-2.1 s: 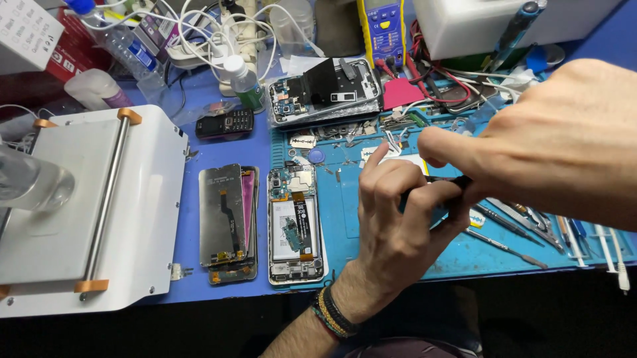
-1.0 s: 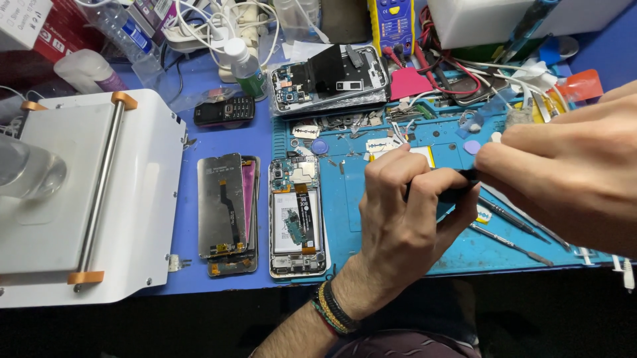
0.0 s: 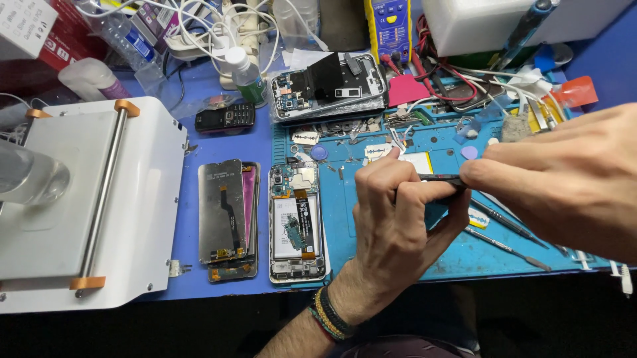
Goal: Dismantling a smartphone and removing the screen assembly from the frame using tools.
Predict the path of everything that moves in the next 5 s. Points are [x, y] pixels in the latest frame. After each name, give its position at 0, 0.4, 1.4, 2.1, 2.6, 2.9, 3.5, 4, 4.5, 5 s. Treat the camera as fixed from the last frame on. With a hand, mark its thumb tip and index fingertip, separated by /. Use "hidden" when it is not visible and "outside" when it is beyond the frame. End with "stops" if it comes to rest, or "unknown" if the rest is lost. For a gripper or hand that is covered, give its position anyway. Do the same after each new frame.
black smartphone with cracked screen: [432, 186] [430, 188] [437, 188] [435, 184] [431, 184] [427, 184] [426, 191] [442, 195] [437, 189] [450, 191]
thin black plastic pry card: hidden hidden [480, 186] [479, 182] [472, 181] [468, 179] [471, 181] hidden hidden hidden
left hand: [464, 190]/[447, 183] [463, 192]/[444, 186] [464, 190]/[446, 186] [465, 190]/[447, 182] [461, 185]/[443, 181] [459, 184]/[440, 183] [460, 189]/[450, 181] [479, 199]/[479, 193] [462, 188]/[454, 185] [481, 198]/[469, 195]
right hand: [490, 179]/[477, 178] [492, 183]/[476, 179] [488, 182]/[480, 177] [495, 184]/[478, 177] [486, 186]/[472, 178] [488, 185]/[473, 173] [485, 186]/[477, 172] [509, 201]/[509, 203] [508, 183]/[499, 188] [518, 198]/[509, 196]

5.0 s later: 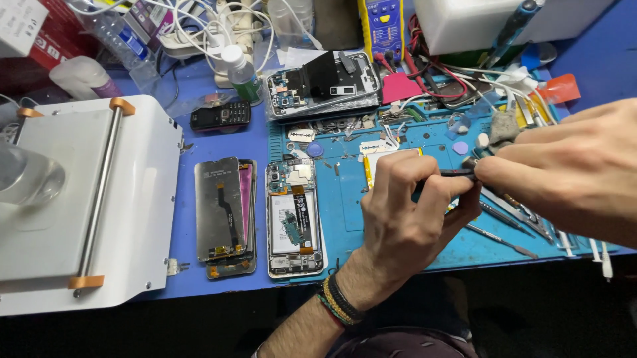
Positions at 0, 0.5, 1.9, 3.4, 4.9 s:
black smartphone with cracked screen: [445, 181] [446, 186] [424, 183] [427, 192] [425, 191]
thin black plastic pry card: hidden hidden [464, 175] hidden [509, 185]
left hand: [474, 187]/[463, 183] [474, 188]/[460, 187] [455, 182]/[439, 183] [451, 186]/[436, 175] [443, 181]/[429, 165]
right hand: [510, 186]/[500, 185] [512, 180]/[510, 185] [482, 183]/[467, 175] [472, 189]/[459, 181] [538, 209]/[517, 190]

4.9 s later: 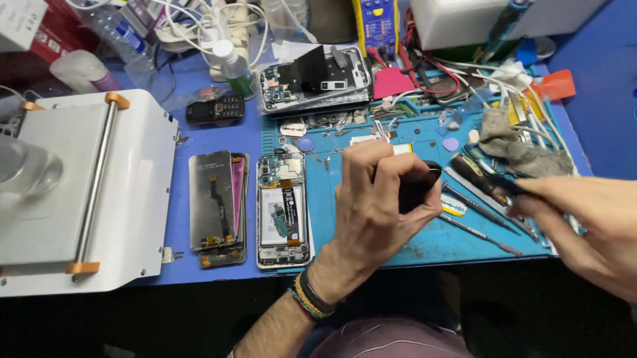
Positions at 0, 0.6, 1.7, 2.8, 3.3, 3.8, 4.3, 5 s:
black smartphone with cracked screen: [413, 187] [424, 187] [427, 187] [429, 188] [430, 183] [435, 184] [431, 184] [430, 186]
thin black plastic pry card: [504, 186] [496, 190] [491, 193] [481, 203] [469, 184] [459, 182] [445, 193] hidden
left hand: [433, 178]/[416, 162] [457, 191]/[443, 170] [457, 195]/[437, 168] [452, 190]/[431, 169] [449, 188]/[434, 160] [442, 203]/[443, 159] [442, 200]/[438, 160] [471, 219]/[439, 156]
right hand: [531, 211]/[511, 191] [479, 194]/[476, 180] [485, 202]/[509, 178] [477, 203]/[501, 196] [459, 186]/[466, 176] [465, 187]/[464, 185] [460, 203]/[449, 192] [435, 217]/[441, 206]

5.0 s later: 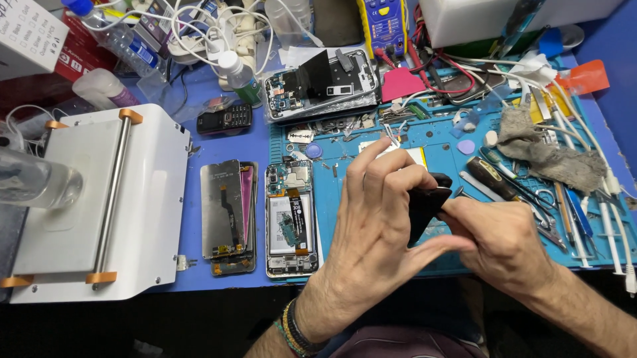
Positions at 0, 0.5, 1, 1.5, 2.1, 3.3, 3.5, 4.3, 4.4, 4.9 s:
black smartphone with cracked screen: [422, 204] [425, 207] [421, 191] [422, 192] [422, 189] [417, 190] [416, 190] [383, 184] [372, 183] [354, 191]
left hand: [469, 238]/[429, 173] [448, 204]/[428, 181] [438, 210]/[422, 166] [439, 203]/[426, 166] [442, 204]/[427, 163] [435, 201]/[415, 164] [435, 202]/[419, 165] [409, 189]/[368, 154] [399, 186]/[353, 152] [375, 188]/[324, 158]
right hand: [438, 230]/[444, 218] [454, 231]/[456, 238] [441, 226]/[437, 217] [440, 221]/[434, 218] [442, 231]/[437, 226] [434, 233]/[431, 228] [433, 240]/[435, 239] stops

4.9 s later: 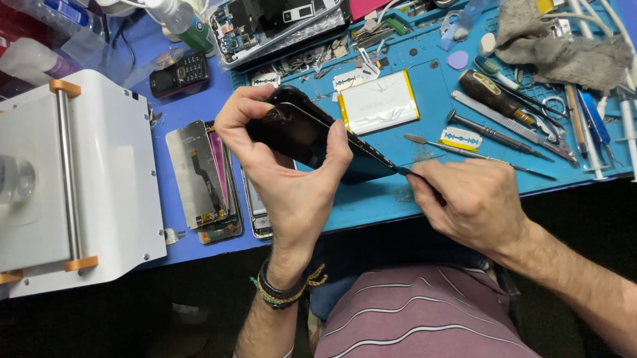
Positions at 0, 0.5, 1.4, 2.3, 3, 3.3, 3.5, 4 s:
black smartphone with cracked screen: [312, 137] [292, 148] [381, 152] [406, 115] [423, 91] [424, 91] [425, 93] [427, 87]
thin black plastic pry card: [410, 175] [455, 166] [502, 135] stops
left hand: [337, 130]/[266, 101] [301, 144]/[240, 125] [405, 187]/[345, 128] [387, 145]/[328, 69] [407, 169]/[374, 96] [403, 170]/[370, 101] [410, 167]/[370, 101] [413, 168]/[369, 102]
right hand: [417, 178]/[417, 177] [465, 161]/[448, 141] [419, 216]/[384, 141] [425, 200]/[410, 130] [430, 173]/[414, 106] [430, 175]/[413, 100] [421, 177]/[403, 86] [425, 174]/[403, 77]

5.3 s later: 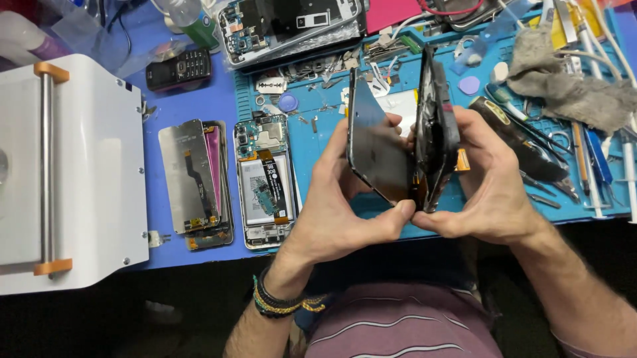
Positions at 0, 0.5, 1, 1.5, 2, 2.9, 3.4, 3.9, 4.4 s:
black smartphone with cracked screen: [418, 139] [457, 120] [461, 123] [461, 123] [469, 118] [458, 127] [308, 134] [351, 143] [366, 146]
left hand: [405, 212]/[393, 119] [422, 202]/[396, 114] [426, 210]/[394, 120] [426, 211]/[394, 120] [421, 211]/[391, 116] [415, 206]/[390, 117] [284, 147]/[339, 95] [325, 144]/[377, 115] [346, 154]/[379, 156]
right hand: [420, 222]/[426, 116] [442, 207]/[443, 149] [460, 207]/[455, 117] [468, 207]/[467, 118] [470, 206]/[481, 117] [435, 215]/[440, 132] [424, 187]/[439, 134] [415, 174]/[422, 146] [401, 183]/[397, 177]

